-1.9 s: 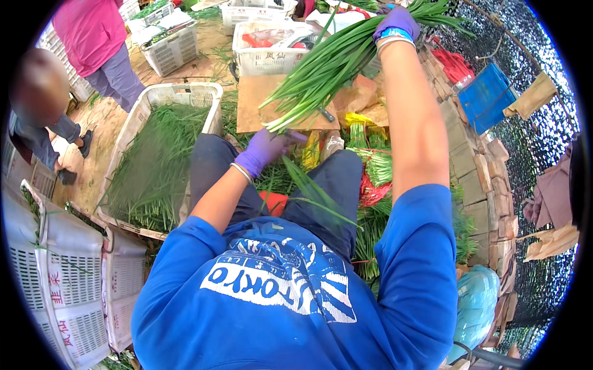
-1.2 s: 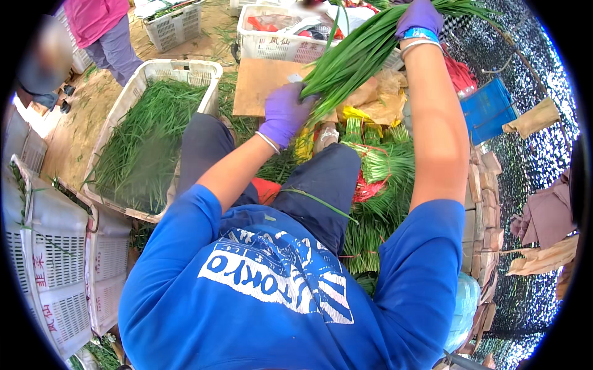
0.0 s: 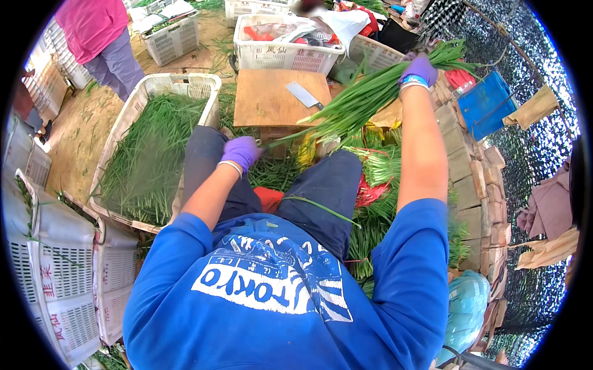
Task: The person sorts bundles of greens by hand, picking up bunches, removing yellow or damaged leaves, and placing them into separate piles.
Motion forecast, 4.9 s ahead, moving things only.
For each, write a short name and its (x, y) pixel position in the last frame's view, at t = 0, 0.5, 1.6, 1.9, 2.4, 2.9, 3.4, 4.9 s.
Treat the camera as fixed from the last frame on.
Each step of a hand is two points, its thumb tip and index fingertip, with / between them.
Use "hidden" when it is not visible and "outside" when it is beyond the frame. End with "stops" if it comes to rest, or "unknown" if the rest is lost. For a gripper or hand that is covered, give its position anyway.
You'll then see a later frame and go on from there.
bunch of long green chives: (378, 92) (235, 34) (211, 150) (207, 149) (196, 146) (199, 150) (200, 154) (208, 165)
left hand: (263, 151)/(255, 150) (323, 81)/(294, 45) (169, 120)/(177, 94) (162, 123)/(170, 99) (151, 129)/(158, 107) (149, 131)/(156, 111) (157, 128)/(165, 99) (164, 134)/(173, 95)
right hand: (420, 54)/(421, 54) (247, 40)/(259, 20) (289, 176)/(284, 182) (326, 190)/(323, 201) (343, 182)/(332, 185) (282, 173)/(281, 181) (280, 167)/(272, 151) (281, 182)/(262, 169)

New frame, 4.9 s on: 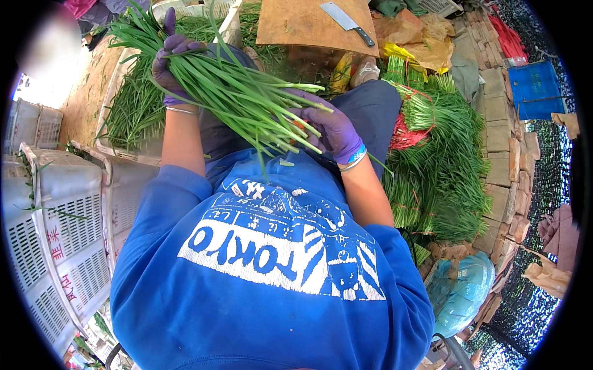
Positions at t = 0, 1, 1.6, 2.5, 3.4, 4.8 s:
bunch of long green chives: (221, 87) (221, 81) (215, 85) (211, 82) (204, 84) (197, 86)
left hand: (165, 57)/(177, 14) (177, 53)/(188, 11) (167, 62)/(182, 7) (171, 58)/(180, 8) (156, 60)/(159, 32) (131, 72)/(133, 34)
right hand: (310, 110)/(288, 92) (299, 113)/(308, 81) (319, 122)/(318, 99) (289, 126)/(288, 116) (263, 115)/(264, 108) (319, 98)/(317, 78)

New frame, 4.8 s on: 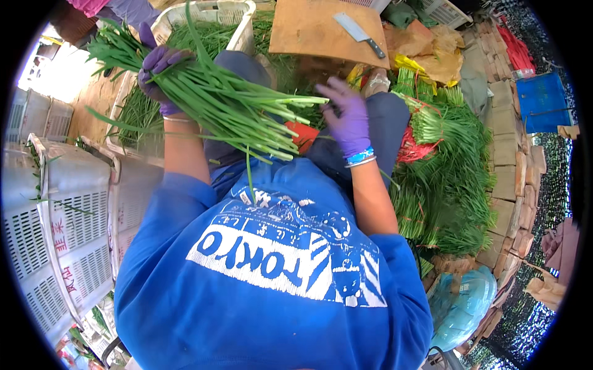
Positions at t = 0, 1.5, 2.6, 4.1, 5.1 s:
bunch of long green chives: (206, 94) (212, 90) (214, 90) (208, 85) (231, 76)
left hand: (141, 78)/(143, 40) (162, 72)/(174, 20) (153, 69)/(160, 59) (134, 67)/(135, 34) (175, 52)/(184, 54)
right hand: (326, 109)/(324, 89) (286, 119)/(284, 115) (281, 141)/(284, 130) (346, 133)/(357, 114) (287, 104)/(283, 100)

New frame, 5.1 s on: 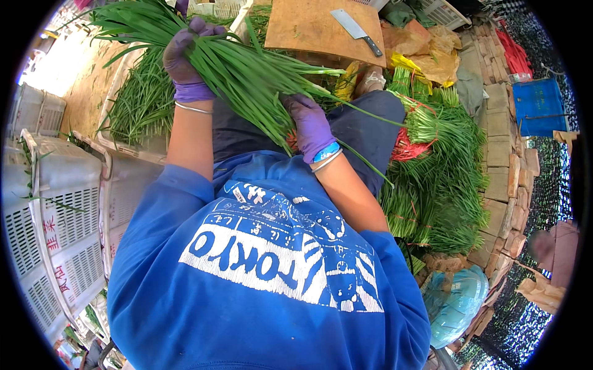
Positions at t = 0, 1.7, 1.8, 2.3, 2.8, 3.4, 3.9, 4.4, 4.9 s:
bunch of long green chives: (230, 68) (213, 66) (214, 67) (220, 69) (208, 67) (219, 65) (238, 34) (413, 101) (424, 118)
left hand: (174, 41)/(183, 43) (152, 45)/(154, 12) (156, 44)/(158, 10) (169, 45)/(169, 3) (146, 51)/(145, 16) (182, 31)/(172, 16) (256, 6)/outside outside (317, 102)/(336, 88)
right hand: (285, 99)/(280, 95) (319, 94)/(331, 76) (310, 89)/(323, 73) (318, 90)/(326, 89) (333, 104)/(346, 97) (367, 124)/(340, 120) (289, 108)/(333, 34) (448, 103)/(446, 61) (458, 129)/(461, 88)

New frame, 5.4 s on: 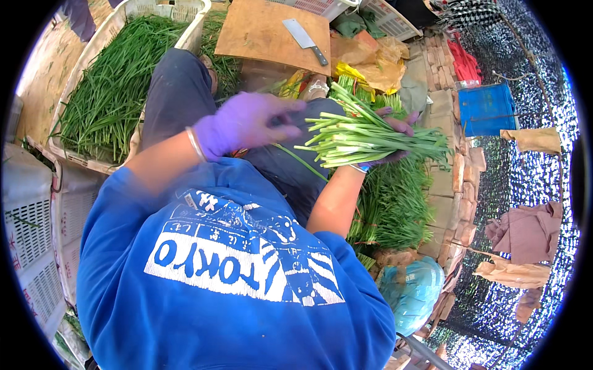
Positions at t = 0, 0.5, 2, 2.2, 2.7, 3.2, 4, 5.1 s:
bunch of long green chives: (375, 141) (371, 140) (364, 139) (374, 159) (380, 167) (365, 65) (285, 17) (218, 77)
left hand: (293, 133)/(303, 107) (300, 124)/(310, 108) (246, 115)/(244, 121) (187, 101)/(184, 105) (112, 107)/(110, 117) (317, 151)/(326, 92) (291, 115)/(296, 78) (131, 56)/(163, 21)
right hand: (411, 154)/(420, 118) (403, 151)/(414, 113) (380, 149)/(382, 111) (397, 162)/(404, 135) (404, 182)/(421, 153) (336, 84)/(330, 69) (259, 125)/(259, 106) (258, 159)/(266, 138)

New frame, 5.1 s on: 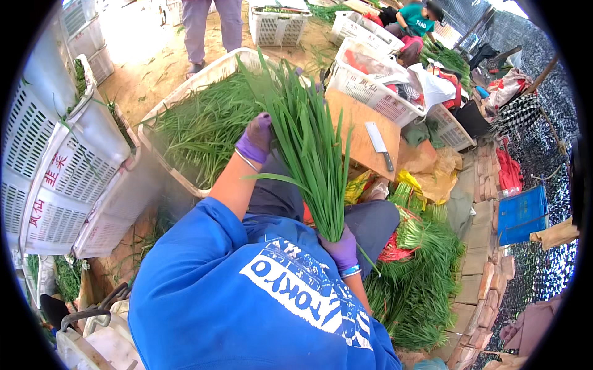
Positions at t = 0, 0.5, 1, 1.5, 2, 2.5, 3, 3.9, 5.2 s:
bunch of long green chives: (310, 157) (316, 169) (320, 168) (320, 168) (310, 160) (310, 163) (353, 172) (380, 186) (394, 198)
left hand: (267, 114)/(291, 97) (224, 76)/(215, 58) (288, 104)/(298, 97) (298, 130)/(304, 117) (292, 110)/(294, 109) (293, 102)/(305, 100) (196, 124)/(252, 117) (312, 169)/(296, 161) (316, 177)/(319, 181)
right hand: (322, 235)/(333, 221) (322, 234)/(337, 222) (323, 235)/(339, 223) (323, 236)/(339, 223) (317, 231)/(333, 219) (316, 231)/(332, 218) (328, 227)/(337, 219) (344, 225)/(350, 217) (356, 225)/(357, 217)

